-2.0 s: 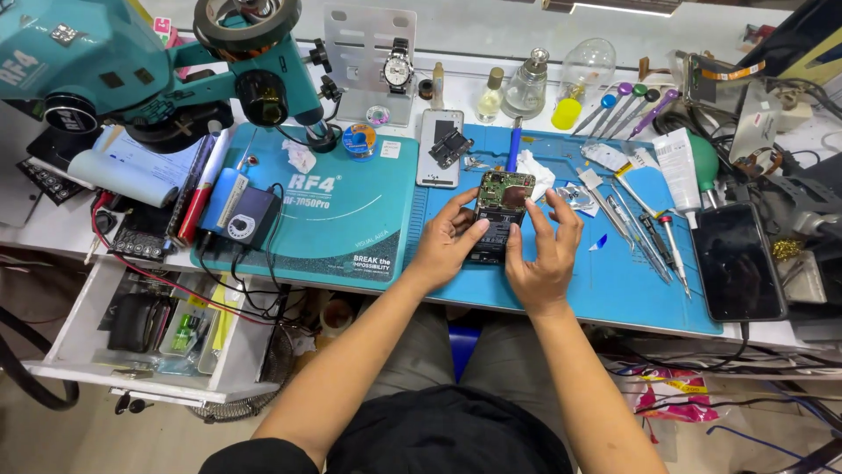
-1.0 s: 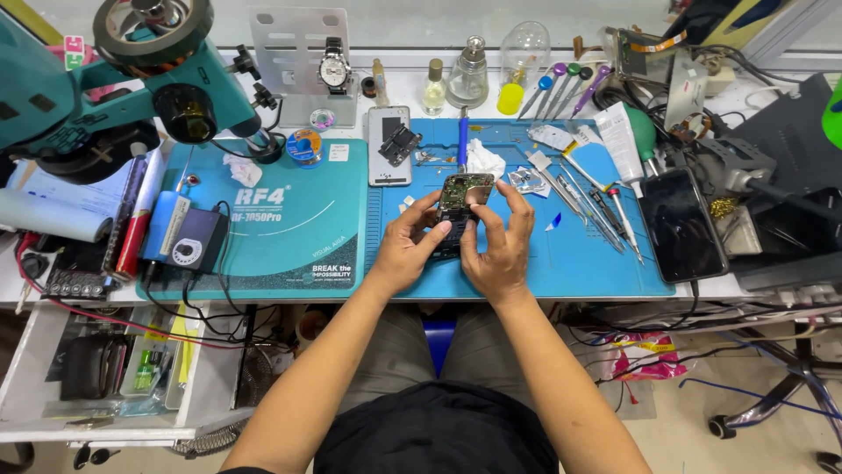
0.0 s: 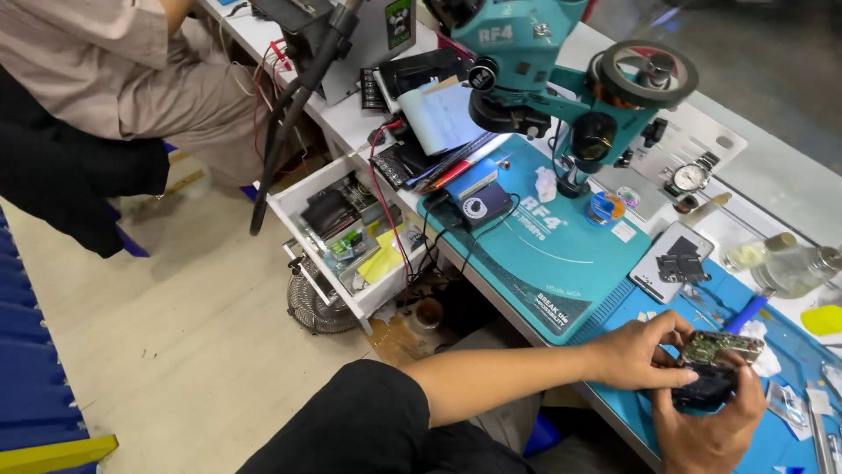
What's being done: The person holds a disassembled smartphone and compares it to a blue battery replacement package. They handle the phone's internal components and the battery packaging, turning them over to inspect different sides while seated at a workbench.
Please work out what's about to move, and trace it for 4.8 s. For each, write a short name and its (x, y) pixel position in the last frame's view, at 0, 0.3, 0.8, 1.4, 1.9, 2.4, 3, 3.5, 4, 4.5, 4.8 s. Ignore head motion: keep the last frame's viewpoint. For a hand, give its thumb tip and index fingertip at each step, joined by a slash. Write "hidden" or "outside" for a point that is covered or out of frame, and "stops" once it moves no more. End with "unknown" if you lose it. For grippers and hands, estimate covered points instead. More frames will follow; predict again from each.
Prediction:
disassembled smartphone with exposed circuit board: (712, 370) (716, 374) (709, 360) (705, 363) (706, 364) (706, 362) (714, 364) (709, 359) (713, 370) (725, 382) (732, 396)
left hand: (691, 382)/(692, 342) (694, 375)/(704, 339) (688, 352)/(700, 316) (699, 361)/(705, 326) (694, 362)/(701, 330) (697, 361)/(707, 326) (707, 367)/(714, 331) (700, 363)/(707, 327) (715, 378)/(720, 335) (705, 393)/(729, 350) (710, 407)/(745, 374)
right hand: (682, 373)/(744, 371) (679, 374)/(754, 384) (694, 379)/(756, 381) (693, 383)/(748, 385) (692, 380)/(744, 387) (694, 379)/(755, 381) (700, 382)/(760, 384) (708, 383)/(772, 386) (708, 385)/(770, 387) (719, 397)/(775, 387) (715, 412)/(779, 392)

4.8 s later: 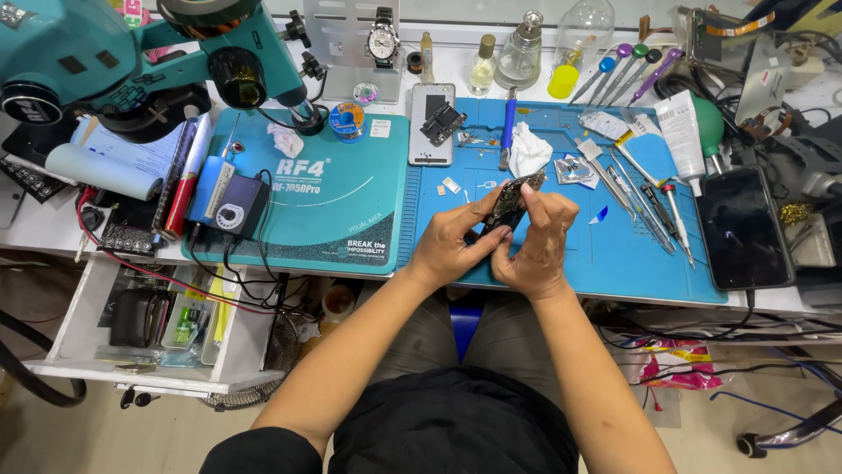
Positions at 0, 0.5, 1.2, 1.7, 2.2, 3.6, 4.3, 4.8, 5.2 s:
disassembled smartphone with exposed circuit board: (508, 211) (483, 192) (560, 152) (544, 157) (531, 165) (544, 164) (545, 157) (508, 190) (509, 214)
left hand: (503, 231)/(502, 188) (479, 204)/(462, 165) (492, 221)/(453, 150) (490, 219)/(458, 154) (484, 226)/(462, 157) (480, 210)/(462, 161) (480, 209)/(468, 167) (498, 215)/(490, 176) (498, 220)/(499, 187)
right hand: (512, 230)/(525, 186) (489, 223)/(533, 182) (539, 183)/(602, 123) (531, 181)/(579, 121) (503, 216)/(525, 181) (513, 218)/(531, 184) (530, 182)/(582, 127) (496, 222)/(551, 166) (543, 199)/(578, 147)

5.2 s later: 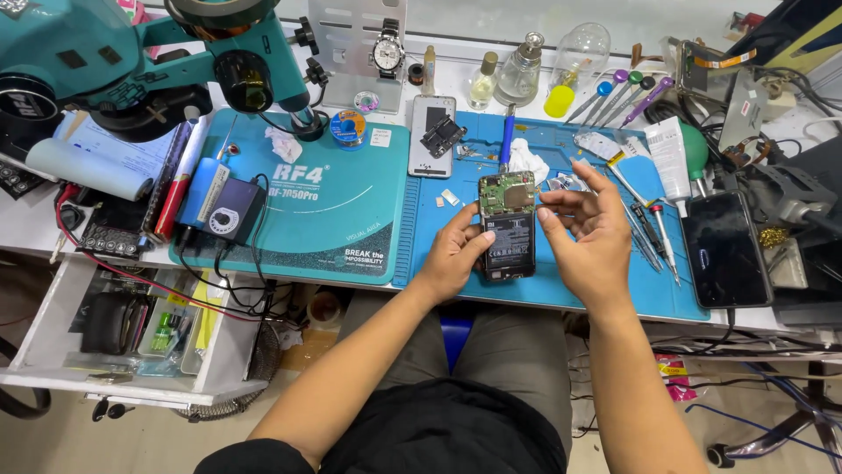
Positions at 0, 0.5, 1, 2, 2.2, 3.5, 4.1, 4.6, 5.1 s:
disassembled smartphone with exposed circuit board: (508, 226) (516, 238) (517, 239) (517, 241) (514, 236) (520, 224) (514, 225) (515, 225) (497, 233)
blue printed battery board with black end: hidden hidden hidden hidden hidden outside outside outside (293, 191)
left hand: (497, 232)/(498, 199) (506, 245)/(515, 210) (505, 245)/(513, 210) (501, 245)/(511, 212) (501, 242)/(508, 207) outside outside outside (290, 258)/(318, 207)
right hand: (543, 213)/(578, 164) (567, 204)/(599, 154) (564, 207)/(597, 158) (517, 232)/(547, 187) (515, 233)/(553, 187) (492, 255)/(554, 219) (489, 257)/(547, 219) (489, 258)/(544, 224) (481, 270)/(531, 217)

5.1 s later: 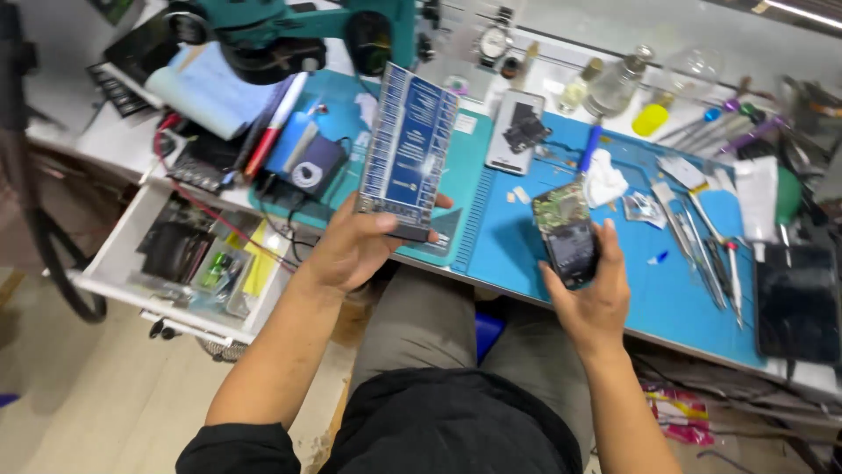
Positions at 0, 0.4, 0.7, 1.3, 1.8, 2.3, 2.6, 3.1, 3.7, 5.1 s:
disassembled smartphone with exposed circuit board: (568, 234) (557, 268) (564, 272) (564, 272) (561, 253) (618, 247) (622, 252) (628, 252) (639, 266) (632, 274)
blue printed battery board with black end: (408, 151) (534, 204) (578, 219) (555, 206) (514, 162) (507, 158) (508, 158) (509, 152) (541, 217) (572, 216)
left hand: (393, 215)/(423, 172) (519, 212)/(513, 192) (558, 220)/(551, 204) (516, 207)/(517, 185) (479, 187)/(468, 165) (470, 183)/(459, 160) (470, 183)/(459, 161) (489, 197)/(466, 157) (544, 188)/(526, 138) (580, 185)/(567, 131)
right hand: (544, 267)/(613, 224) (542, 297)/(592, 234) (602, 263)/(631, 224) (606, 229)/(619, 205) (547, 283)/(593, 228) (583, 273)/(657, 221) (588, 279)/(664, 224) (593, 281)/(671, 223) (605, 293)/(692, 235) (594, 303)/(678, 241)

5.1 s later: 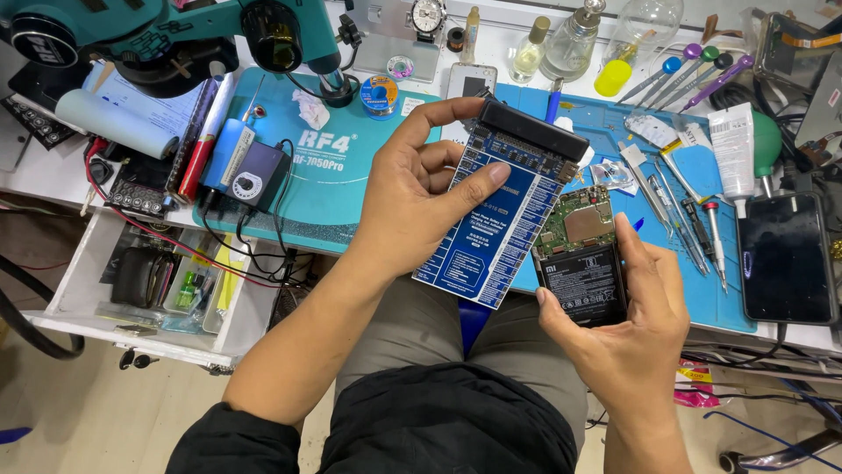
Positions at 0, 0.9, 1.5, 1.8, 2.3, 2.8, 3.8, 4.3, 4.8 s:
disassembled smartphone with exposed circuit board: (579, 258) (578, 262) (572, 263) (572, 263) (571, 263) (571, 264) (540, 250) (540, 250) (538, 241)
blue printed battery board with black end: (500, 204) (507, 210) (500, 200) (501, 197) (507, 192) (510, 189) (511, 169) (541, 204) (621, 160)
left hand: (500, 170)/(482, 110) (509, 175)/(493, 114) (505, 165)/(488, 109) (506, 162)/(488, 106) (511, 158)/(493, 103) (510, 155)/(497, 104) (506, 171)/(501, 110) (534, 205)/(548, 151) (555, 303)/(572, 286)
right hand: (546, 291)/(624, 217) (544, 296)/(622, 221) (545, 296)/(619, 223) (541, 298)/(616, 223) (541, 298)/(614, 223) (541, 298)/(612, 223) (573, 289)/(611, 232) (583, 236)/(657, 155) (618, 194)/(644, 179)

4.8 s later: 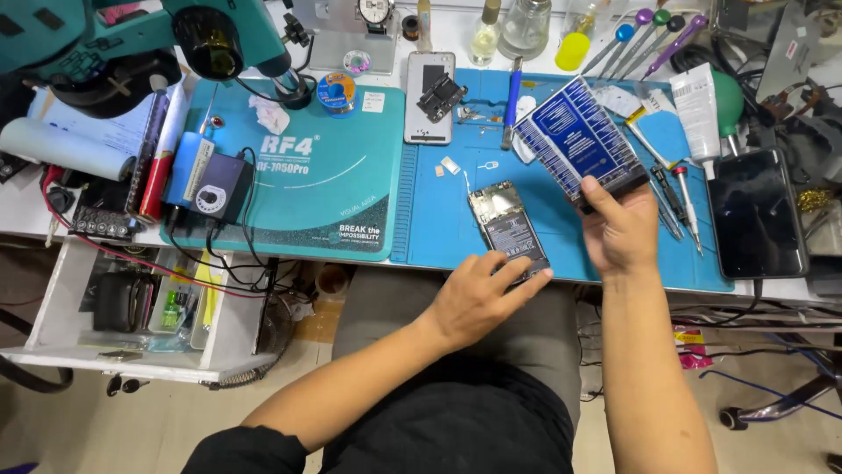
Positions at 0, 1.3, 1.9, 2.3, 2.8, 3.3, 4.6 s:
disassembled smartphone with exposed circuit board: (509, 232) (500, 249) (500, 249) (500, 249) (500, 249) (508, 231) (536, 284)
blue printed battery board with black end: (580, 142) (527, 195) (527, 197) (524, 197) (523, 195) (548, 173) (588, 179)
left hand: (530, 292)/(544, 274) (488, 219)/(473, 158) (487, 223)/(472, 161) (489, 223)/(474, 158) (476, 289)/(457, 287) (489, 248)/(481, 264) (542, 246)/(511, 237)
right hand: (581, 176)/(604, 159) (545, 216)/(567, 187) (544, 223)/(573, 173) (543, 219)/(568, 182) (541, 218)/(565, 186) (563, 201)/(593, 178) (610, 221)/(670, 165)

